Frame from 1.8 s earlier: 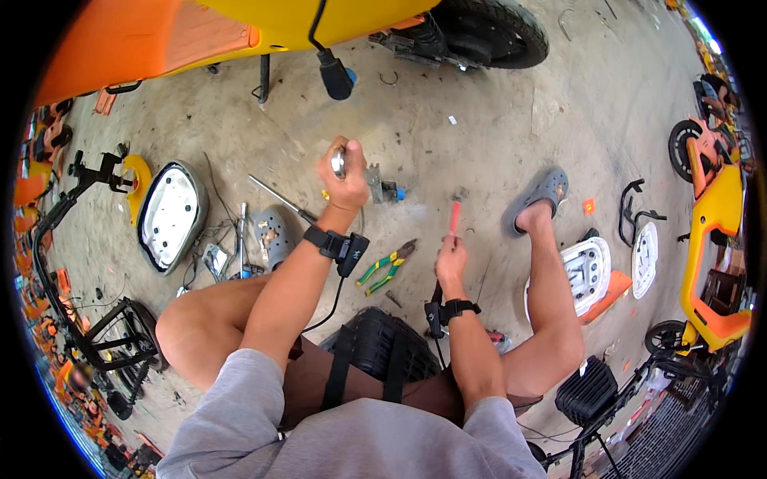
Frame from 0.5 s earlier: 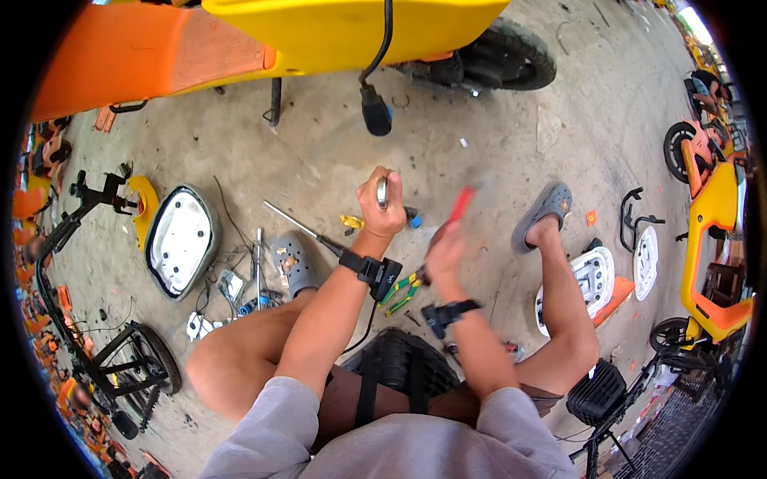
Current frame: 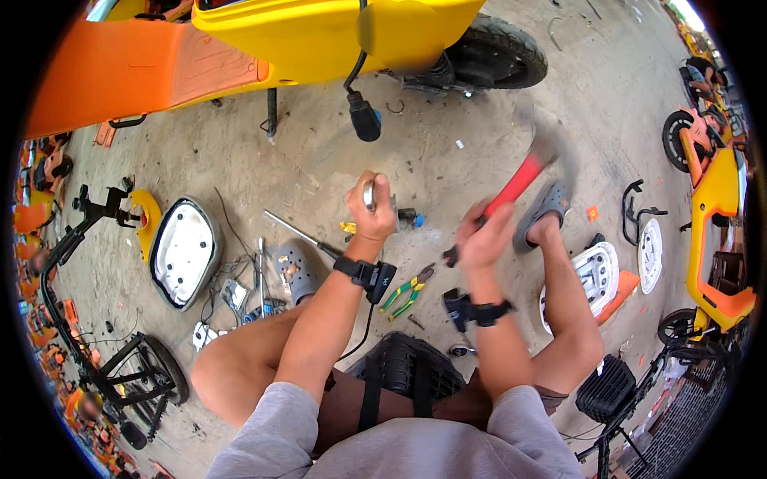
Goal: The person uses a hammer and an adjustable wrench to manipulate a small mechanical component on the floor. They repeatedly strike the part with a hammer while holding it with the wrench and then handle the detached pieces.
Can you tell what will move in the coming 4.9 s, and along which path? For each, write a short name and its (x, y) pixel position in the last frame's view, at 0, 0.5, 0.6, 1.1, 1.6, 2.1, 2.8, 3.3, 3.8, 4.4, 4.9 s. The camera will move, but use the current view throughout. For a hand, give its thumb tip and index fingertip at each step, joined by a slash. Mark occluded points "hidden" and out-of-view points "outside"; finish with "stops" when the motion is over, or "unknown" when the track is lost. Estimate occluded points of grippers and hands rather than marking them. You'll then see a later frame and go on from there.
claw hammer with red and black handle: (508, 194) (523, 171) (465, 230) (545, 182) (459, 216) (426, 245) (450, 256) (461, 252) stops
large silver adjustable wrench: (372, 199) (376, 197) (391, 199) (401, 211) (377, 210) (377, 204) (351, 208) (359, 219) (368, 217) (384, 218) (357, 232)
black connector with blue cap: (409, 219) (409, 219) (409, 219) (409, 219) (409, 219) (409, 219) (409, 219) (393, 238) (407, 220) stops
left hand: (383, 175)/(381, 191) (388, 175)/(386, 191) (397, 177)/(394, 191) (414, 190)/(408, 201) (382, 185)/(378, 201) (390, 181)/(386, 195) (327, 173)/(332, 192) (335, 195)/(340, 211) (359, 195)/(366, 197) (371, 220)/(368, 199) (332, 248)/(331, 233)
right hand: (492, 206)/(466, 227) (510, 191)/(478, 212) (466, 232)/(445, 242) (544, 193)/(511, 210) (460, 220)/(443, 243) (427, 251)/(422, 265) (444, 263)/(446, 270) (388, 241)/(403, 238) (410, 226)/(410, 213) (401, 221)/(405, 208) (401, 233)/(409, 221)

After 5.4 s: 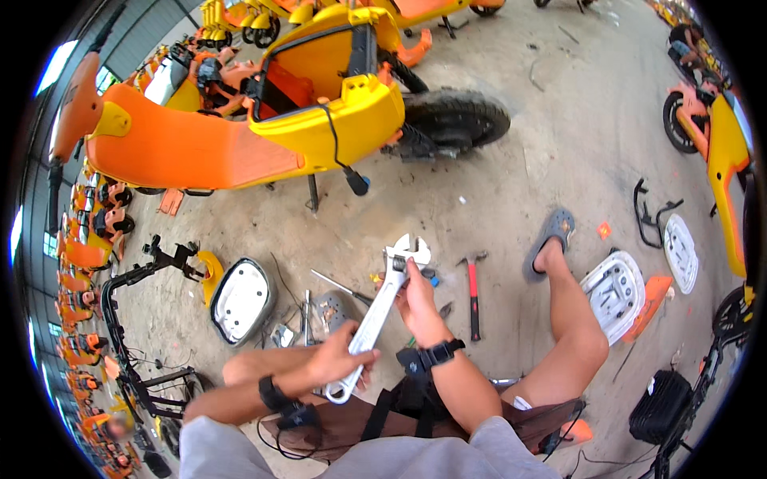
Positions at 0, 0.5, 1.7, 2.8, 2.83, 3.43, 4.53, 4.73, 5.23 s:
large silver adjustable wrench: (376, 316) (385, 295) (365, 309) (366, 322) (364, 321) (361, 281) (354, 270) (349, 278) (344, 294)
black connector with blue cap: (429, 274) (429, 274) (429, 274) (409, 294) (409, 297) (408, 298) (413, 289) (405, 293) (421, 292)
left hand: (380, 351)/(370, 336) (389, 355)/(376, 376) (366, 352)/(358, 370) (352, 342)/(361, 340) (350, 340)/(359, 337) (330, 275)/(333, 257) (319, 245)/(321, 247) (319, 255)/(319, 247) (317, 280)/(315, 275)
right hand: (415, 259)/(393, 267) (400, 245)/(392, 240) (379, 251)/(368, 264) (420, 295)/(419, 293) (419, 296)/(418, 294) (413, 300)/(414, 296) (419, 290)/(418, 286) (403, 286)/(406, 284) (379, 300)/(387, 296)

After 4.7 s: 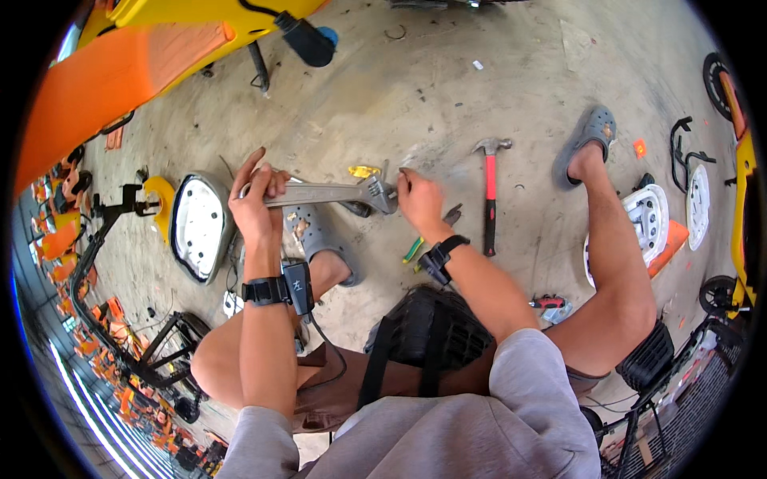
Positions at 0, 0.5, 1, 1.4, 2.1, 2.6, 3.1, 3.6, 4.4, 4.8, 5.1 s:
large silver adjustable wrench: (319, 193) (316, 211) (322, 209) (321, 209) (329, 214) (332, 218) (332, 213) (330, 201) (337, 196) (330, 198) (341, 197)
black connector with blue cap: (399, 192) (421, 191) (421, 191) (421, 191) (421, 191) (421, 191) (407, 192) (401, 194) (412, 191) stops
left hand: (267, 168)/(267, 154) (271, 205)/(267, 200) (274, 206)/(269, 206) (277, 204)/(272, 206) (284, 214)/(281, 215) (293, 221)/(291, 221) (289, 205)/(288, 203) (294, 181)/(293, 179) (305, 181)/(305, 178) (291, 181)/(289, 180) (312, 182)/(314, 180)
right hand: (397, 184)/(400, 179) (366, 208)/(375, 197) (368, 206)/(376, 191) (366, 215)/(377, 200) (367, 209)/(381, 190) (376, 212)/(390, 192) (409, 194)/(412, 174) (409, 198)/(405, 192) (381, 215)/(391, 188) (373, 226)/(384, 192) (374, 219)/(391, 187)

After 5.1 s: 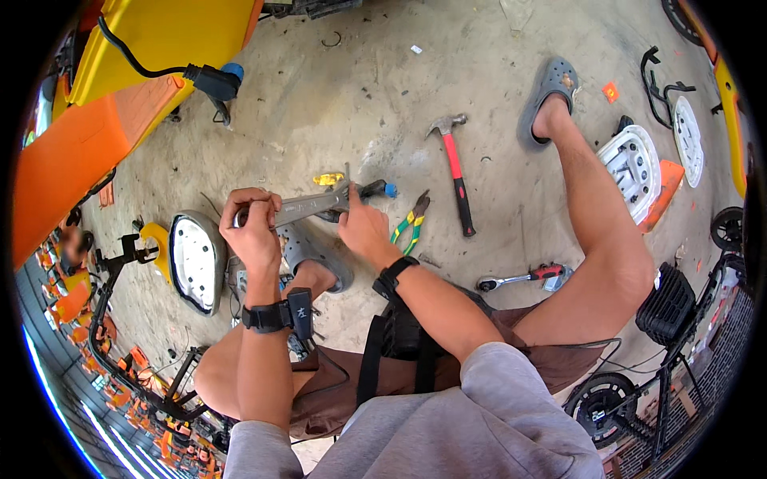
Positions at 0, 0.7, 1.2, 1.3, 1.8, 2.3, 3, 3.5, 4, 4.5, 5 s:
claw hammer with red and black handle: (455, 171) (455, 171) (455, 171) (455, 171) (455, 171) (455, 171) (455, 171) (455, 171) (458, 172) (418, 184) (420, 199)
large silver adjustable wrench: (302, 207) (298, 197) (305, 190) (300, 191) (302, 190) (319, 191) (315, 203) (310, 183) (327, 140) (326, 147) (348, 153)
black connector with blue cap: (378, 188) (375, 191) (379, 186) (376, 185) (376, 187) (389, 149) stops
left hand: (264, 199)/(263, 197) (272, 177)/(273, 174) (277, 164)/(280, 167) (280, 164)/(282, 164) (282, 164)/(284, 163) (285, 171)/(285, 168) (271, 190)/(271, 189) (273, 153)/(275, 149) (305, 114)/(308, 100) (325, 132)/(329, 124) (346, 137)/(348, 129)
right hand: (344, 222)/(356, 188) (352, 189)/(357, 188) (352, 183)/(358, 188) (353, 178)/(360, 186) (354, 183)/(364, 194) (368, 199)/(345, 212) (358, 186)/(344, 185) (420, 194)/(422, 194) (456, 189)/(468, 192) (421, 184)/(422, 199) (426, 198)/(424, 204)

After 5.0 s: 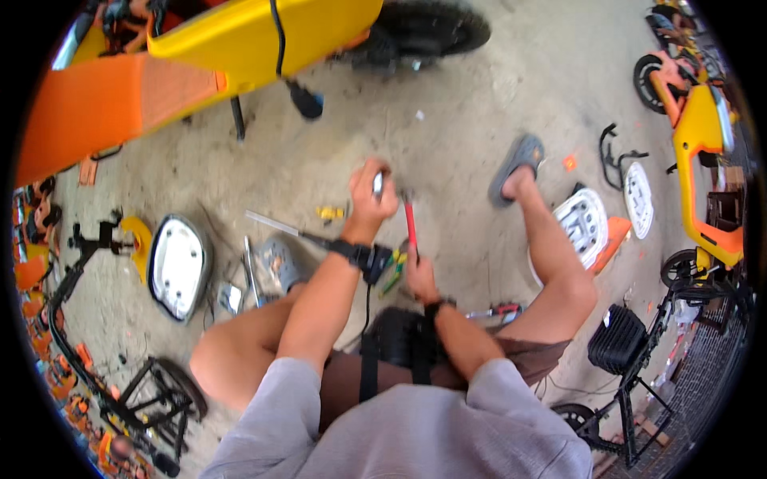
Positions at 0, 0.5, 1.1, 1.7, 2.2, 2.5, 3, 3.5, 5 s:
claw hammer with red and black handle: (411, 237) (391, 231) (443, 196) (487, 125) (476, 107) (415, 246) (459, 180) (497, 100) (481, 108)
large silver adjustable wrench: (379, 188) (357, 183) (384, 186) (354, 174) (372, 169) (375, 175) (347, 187) (331, 186) (342, 182)
left hand: (379, 176)/(383, 170) (365, 161)/(368, 158) (379, 175)/(383, 171) (358, 161)/(360, 157) (370, 158)/(376, 153) (374, 173)/(380, 171) (350, 170)/(354, 167) (338, 173)/(342, 169) (342, 170)/(345, 166)
right hand: (417, 236)/(411, 243) (403, 230)/(402, 240) (439, 205)/(424, 231) (486, 149)/(462, 180) (469, 125)/(444, 162) (419, 242)/(414, 258) (443, 200)/(422, 216) (477, 139)/(447, 177) (468, 131)/(446, 169)

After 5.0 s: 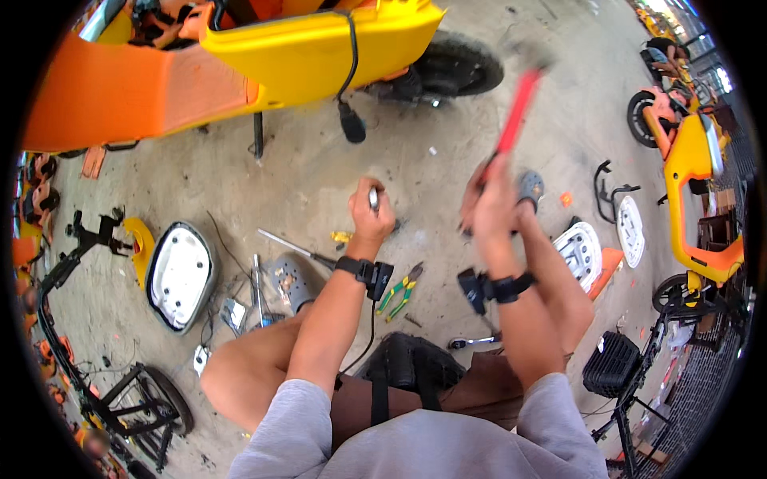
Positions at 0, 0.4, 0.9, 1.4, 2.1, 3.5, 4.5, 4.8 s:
claw hammer with red and black handle: (505, 144) (455, 215) (431, 221) (433, 249) (565, 101) (440, 232) (471, 238) (471, 238)
large silver adjustable wrench: (374, 202) (368, 192) (366, 188) (352, 197) (367, 193) (362, 185) (358, 211) (361, 217)
left hand: (375, 191)/(378, 188) (371, 183)/(374, 180) (373, 177)/(374, 175) (364, 188)/(367, 183) (370, 182)/(370, 179) (367, 183)/(367, 179) (336, 197)/(333, 194) (341, 202)/(339, 200)
right hand: (495, 163)/(472, 196) (458, 224)/(443, 249) (437, 227)/(432, 244) (443, 245)/(432, 266) (553, 123)/(517, 148) (438, 239)/(436, 240) (411, 243)/(407, 226) (411, 230)/(410, 225)

